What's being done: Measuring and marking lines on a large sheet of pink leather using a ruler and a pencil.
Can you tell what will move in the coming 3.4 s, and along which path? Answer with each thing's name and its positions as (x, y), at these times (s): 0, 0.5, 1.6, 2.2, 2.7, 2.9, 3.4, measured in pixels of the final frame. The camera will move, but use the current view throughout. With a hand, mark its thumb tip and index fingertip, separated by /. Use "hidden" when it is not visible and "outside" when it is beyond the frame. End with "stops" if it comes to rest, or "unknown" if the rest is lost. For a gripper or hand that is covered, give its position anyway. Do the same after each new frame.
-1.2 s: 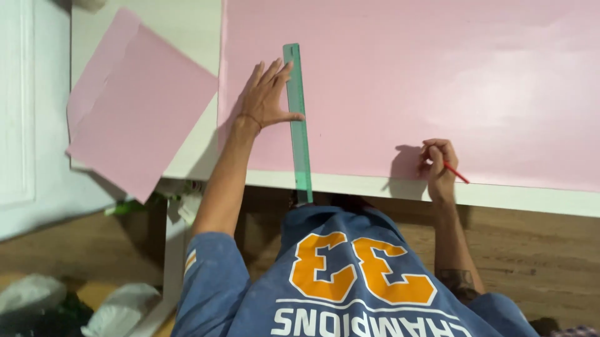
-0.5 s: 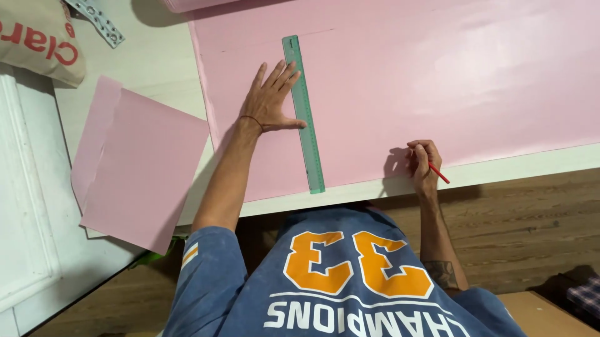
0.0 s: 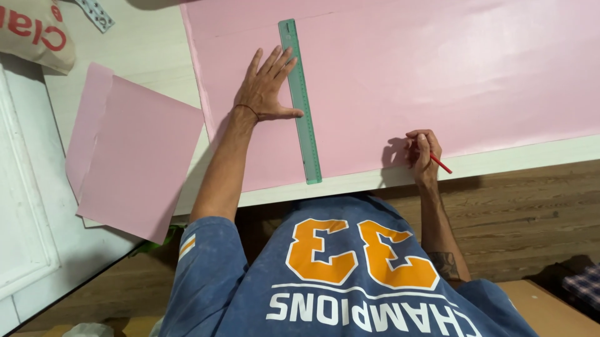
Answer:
red pencil: (434, 158) (434, 155) (437, 152) (406, 100) (326, 31) (325, 31) (325, 41)
right hand: (422, 135)/(409, 136) (423, 132)/(408, 134) (428, 128)/(410, 130) (389, 83)/(394, 81) (310, 24)/(315, 22) (310, 25)/(314, 21) (311, 30)/(316, 32)

